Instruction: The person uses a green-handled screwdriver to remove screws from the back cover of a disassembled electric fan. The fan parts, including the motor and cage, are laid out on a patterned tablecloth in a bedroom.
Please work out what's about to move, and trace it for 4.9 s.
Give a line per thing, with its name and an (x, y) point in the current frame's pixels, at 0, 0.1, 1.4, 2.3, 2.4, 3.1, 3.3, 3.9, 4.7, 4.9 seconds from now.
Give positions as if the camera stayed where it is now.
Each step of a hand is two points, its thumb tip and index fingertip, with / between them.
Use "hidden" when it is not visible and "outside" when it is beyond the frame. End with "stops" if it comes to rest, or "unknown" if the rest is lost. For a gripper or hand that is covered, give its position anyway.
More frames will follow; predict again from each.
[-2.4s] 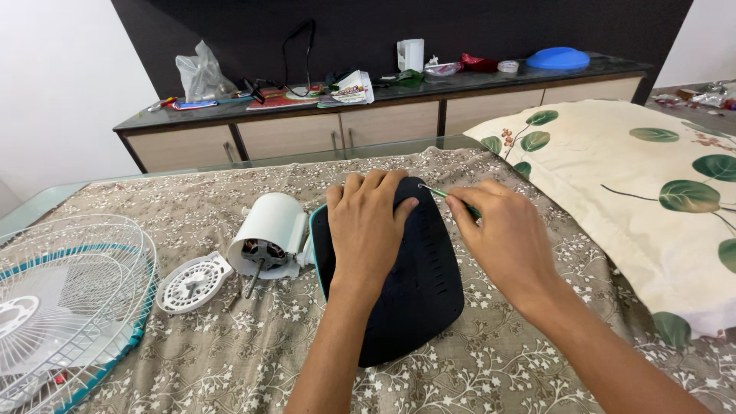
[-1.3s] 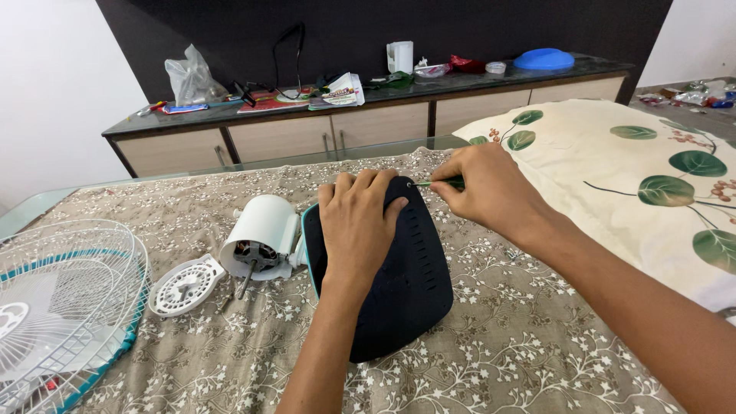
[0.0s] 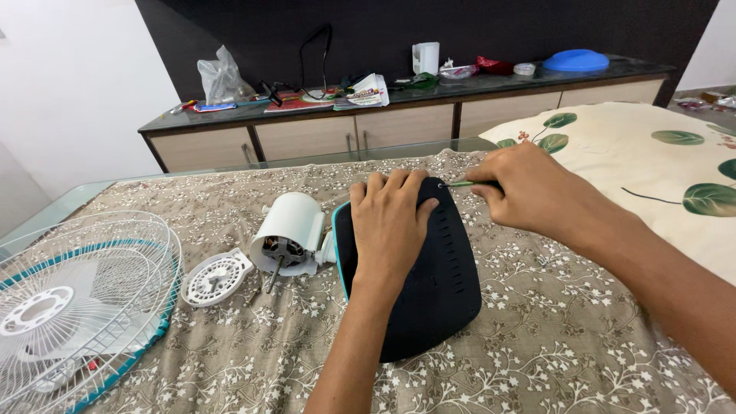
right hand: (478, 192)/(466, 179) (480, 192)/(467, 180) (470, 191)/(460, 175) (464, 183)/(465, 176) (464, 186)/(462, 180) (466, 190)/(463, 173) (470, 192)/(485, 183) (477, 192)/(468, 178) (465, 188)/(470, 182) (465, 188)/(468, 178)

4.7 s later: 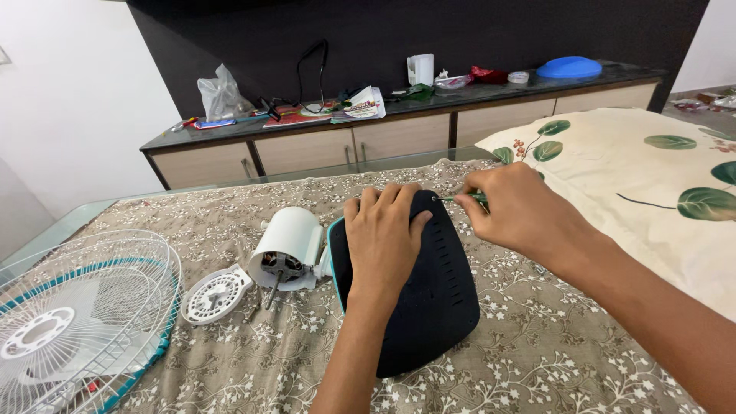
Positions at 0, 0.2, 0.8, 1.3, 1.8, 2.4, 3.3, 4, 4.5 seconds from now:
right hand: (457, 201)/(462, 195) (458, 202)/(460, 191) (456, 209)/(457, 184) (464, 204)/(466, 196) (472, 199)/(458, 194) (460, 201)/(464, 195) (462, 198)/(476, 198) (475, 204)/(461, 197) (470, 199)/(479, 200)

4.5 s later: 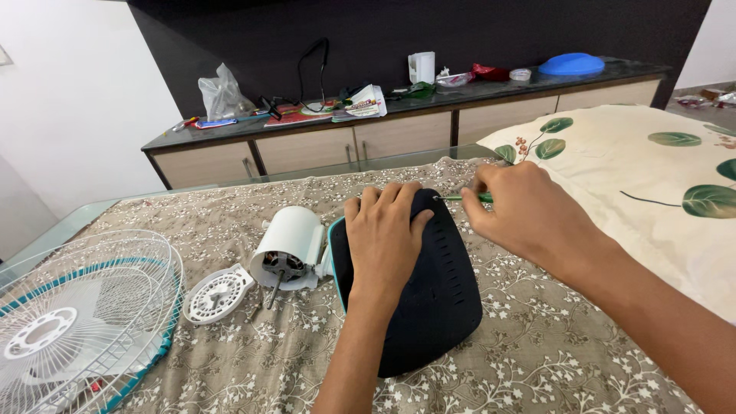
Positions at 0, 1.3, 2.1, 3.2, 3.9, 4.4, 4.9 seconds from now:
right hand: (473, 197)/(482, 198) (462, 199)/(470, 198) (456, 202)/(466, 176) (489, 209)/(475, 217) (462, 203)/(467, 200) (488, 209)/(467, 210) (455, 215)/(465, 201)

